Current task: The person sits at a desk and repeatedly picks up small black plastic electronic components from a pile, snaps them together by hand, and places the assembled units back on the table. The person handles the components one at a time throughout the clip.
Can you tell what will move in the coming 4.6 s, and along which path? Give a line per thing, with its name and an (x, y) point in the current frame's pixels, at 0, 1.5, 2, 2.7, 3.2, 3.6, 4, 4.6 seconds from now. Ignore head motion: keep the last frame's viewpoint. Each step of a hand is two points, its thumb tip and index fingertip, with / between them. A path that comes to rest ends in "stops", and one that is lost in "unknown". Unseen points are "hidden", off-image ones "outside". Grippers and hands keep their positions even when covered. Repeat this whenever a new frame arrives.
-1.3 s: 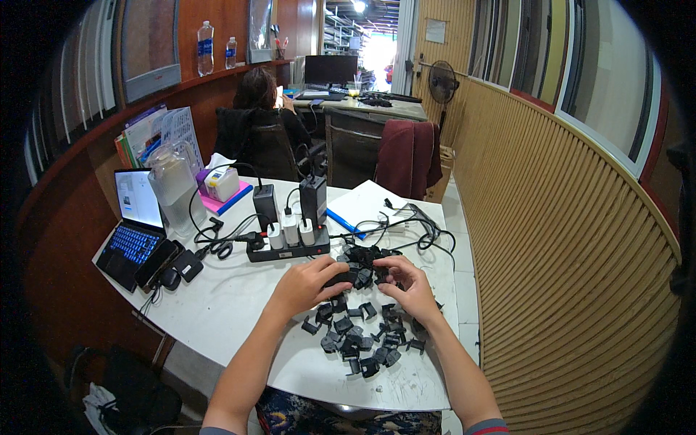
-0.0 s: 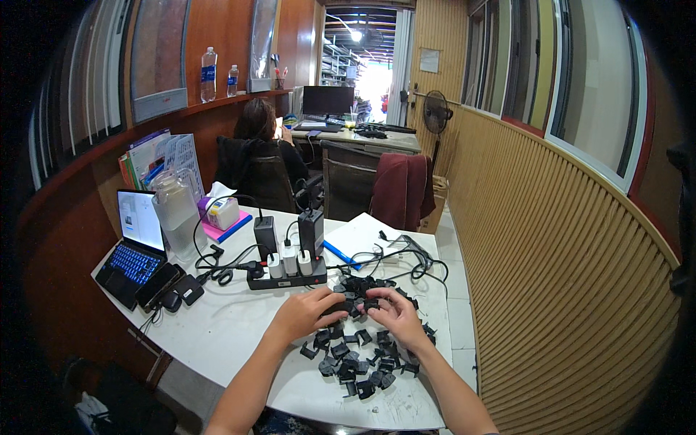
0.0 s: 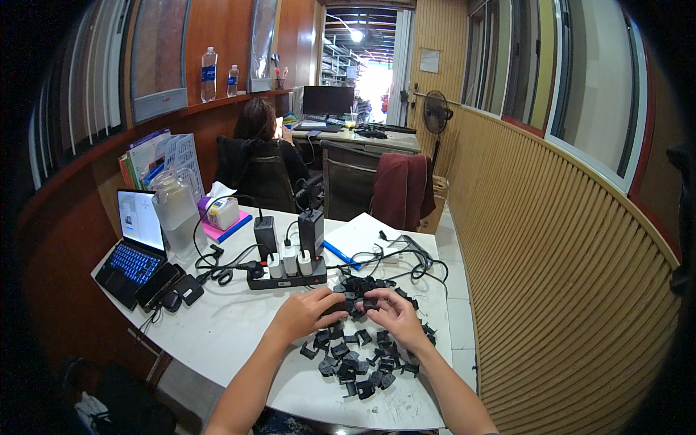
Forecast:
black plastic link chain: (335, 309) (341, 309) (350, 316) (326, 295) (331, 302) stops
small black plastic link: hidden hidden hidden hidden (365, 331) (372, 316) (379, 304) (374, 301)
left hand: (345, 316)/(340, 300) (351, 319)/(355, 304) (354, 324)/(357, 306) (333, 303)/(330, 288) (337, 309)/(336, 294) stops
right hand: (368, 312)/(366, 295) (364, 311)/(356, 299) (363, 319)/(359, 306) (366, 337)/(360, 324) (358, 336)/(360, 330) (365, 318)/(367, 312) (384, 302)/(369, 296) (370, 308)/(372, 291)

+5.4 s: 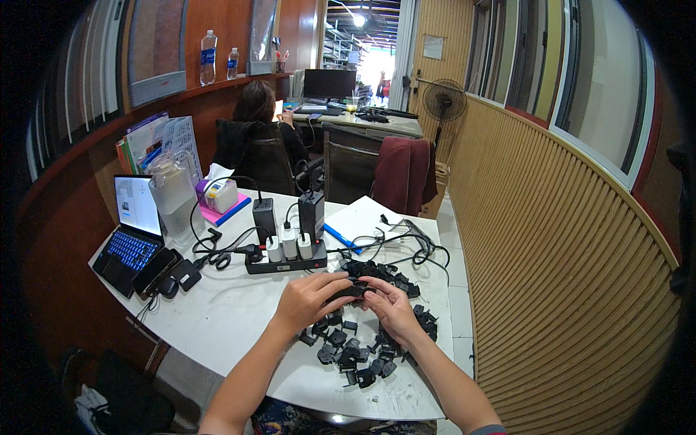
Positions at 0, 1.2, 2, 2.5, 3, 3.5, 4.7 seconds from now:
black plastic link chain: (339, 294) (335, 281) (285, 276) (309, 275) (312, 292) (313, 296) (309, 303)
small black plastic link: hidden hidden (354, 318) (369, 291) (379, 283) (372, 289) (375, 295)
left hand: (349, 299)/(350, 282) (339, 290)/(338, 272) (268, 244)/(267, 230) (326, 274)/(319, 257) (350, 294)/(348, 279) (352, 299)/(351, 285) (361, 307)/(360, 289)
right hand: (366, 294)/(359, 279) (362, 307)/(360, 291) (353, 325)/(349, 312) (370, 294)/(366, 285) (374, 292)/(374, 270) (370, 298)/(371, 276) (373, 307)/(374, 285)

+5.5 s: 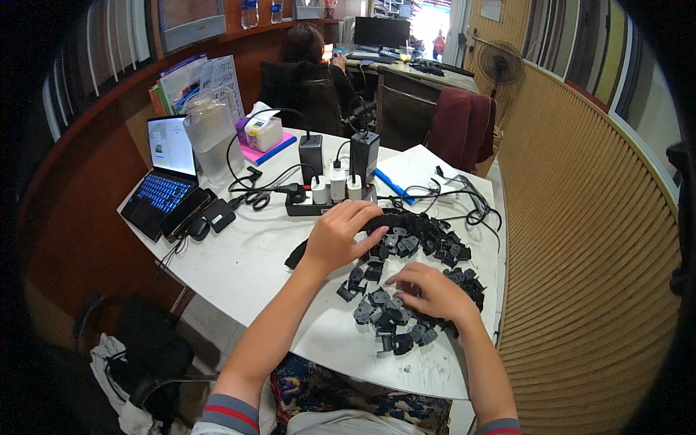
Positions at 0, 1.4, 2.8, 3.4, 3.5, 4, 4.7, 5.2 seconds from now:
black plastic link chain: (337, 232) (337, 236) (343, 243) (350, 247) (352, 249) (347, 254) (351, 256) (326, 230)
left hand: (383, 228)/(377, 212) (388, 238)/(384, 220) (392, 251)/(391, 235) (399, 260)/(397, 243) (399, 262)/(398, 244) (404, 268)/(405, 251) (398, 272)/(400, 257) (377, 232)/(370, 214)
right hand: (402, 301)/(391, 286) (414, 265)/(418, 255) (417, 257)/(414, 239) (412, 256)/(408, 241) (412, 258)/(409, 243) (417, 267)/(414, 250) (406, 275)/(410, 258) (452, 260)/(453, 249)

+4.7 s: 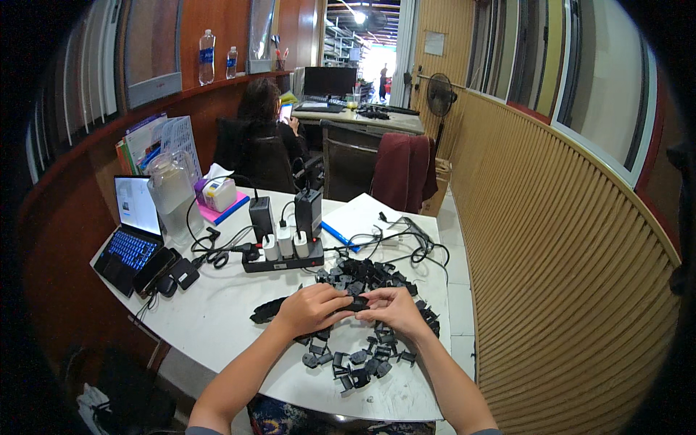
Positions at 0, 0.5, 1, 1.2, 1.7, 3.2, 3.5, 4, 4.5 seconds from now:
black plastic link chain: (304, 304) (279, 283) (281, 286) (281, 286) (284, 289) (288, 294) stops
small black plastic link: hidden hidden hidden hidden (380, 301) (369, 288) (366, 293) (371, 288) (360, 290)
left hand: (349, 314)/(348, 301) (324, 281)/(316, 266) (328, 284)/(318, 270) (330, 285)/(319, 271) (332, 287)/(324, 272) (336, 295)/(332, 279) (338, 296)/(332, 281) (341, 297)/(333, 283) (346, 300)/(340, 285)
right hand: (358, 316)/(361, 301) (400, 297)/(400, 287) (388, 304)/(388, 288) (382, 308)/(383, 296) (380, 307)/(378, 296) (379, 283)/(370, 278) (376, 285)/(368, 280) (368, 293)/(366, 278) (362, 295)/(354, 282)

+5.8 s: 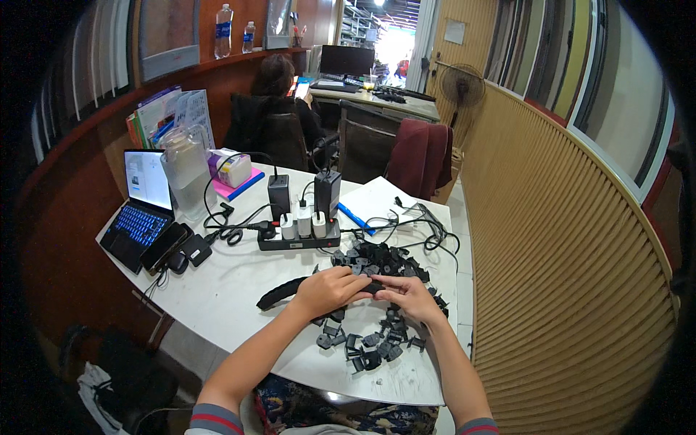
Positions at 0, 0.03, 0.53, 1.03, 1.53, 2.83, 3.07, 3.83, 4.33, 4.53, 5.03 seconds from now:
black plastic link chain: (310, 284) (310, 285) (313, 282) (304, 275) (310, 276) (317, 278) (316, 279) (317, 282) (312, 273) (303, 265) (308, 272)
small black plastic link: hidden hidden hidden hidden (388, 299) (373, 282) (374, 283) (374, 289) hidden hidden hidden
small black plastic link: hidden hidden hidden hidden hidden hidden hidden hidden (391, 313) (391, 313) (385, 283)
left hand: (368, 297)/(366, 281) (367, 297)/(366, 282) (361, 295)/(361, 281) (348, 283)/(346, 269) (351, 286)/(349, 272) (357, 289)/(360, 272) (359, 290)/(362, 274) (362, 296)/(365, 281) (352, 280)/(353, 266) (343, 268)/(341, 252) (351, 279)/(354, 263)
right hand: (377, 294)/(372, 277) (377, 294)/(372, 277) (373, 295)/(369, 275) (405, 314)/(394, 300) (396, 302)/(384, 295) (375, 289)/(370, 273) (375, 290)/(370, 275) (374, 298)/(373, 275) (387, 302)/(385, 281) (394, 321)/(389, 305) (384, 293)/(382, 278)

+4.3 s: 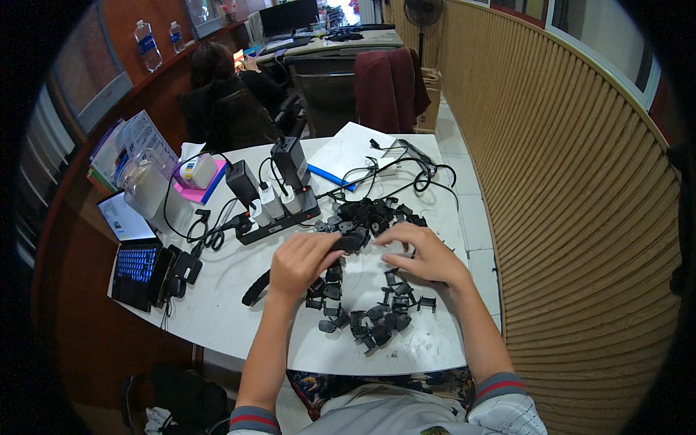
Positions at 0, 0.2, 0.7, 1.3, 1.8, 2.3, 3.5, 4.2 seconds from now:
black plastic link chain: (294, 259) (280, 254) (289, 259) (289, 263) (294, 265) (295, 266) (281, 258) (286, 264)
small black plastic link: (391, 276) (391, 276) (375, 246) (359, 242) (359, 246) (359, 247) hidden hidden
small black plastic link: hidden hidden hidden hidden hidden hidden (419, 223) (388, 219)
left hand: (339, 252)/(334, 238) (325, 242)/(316, 227) (337, 252)/(333, 234) (345, 258)/(334, 246) (349, 260)/(345, 244) (350, 261)/(344, 243) (328, 245)/(321, 231) (338, 251)/(332, 234)
right hand: (383, 266)/(376, 242) (398, 282)/(388, 266) (378, 257)/(373, 239) (364, 250)/(354, 231) (363, 251)/(353, 238) (361, 251)/(353, 239) (422, 229)/(421, 217) (392, 231)/(383, 212)

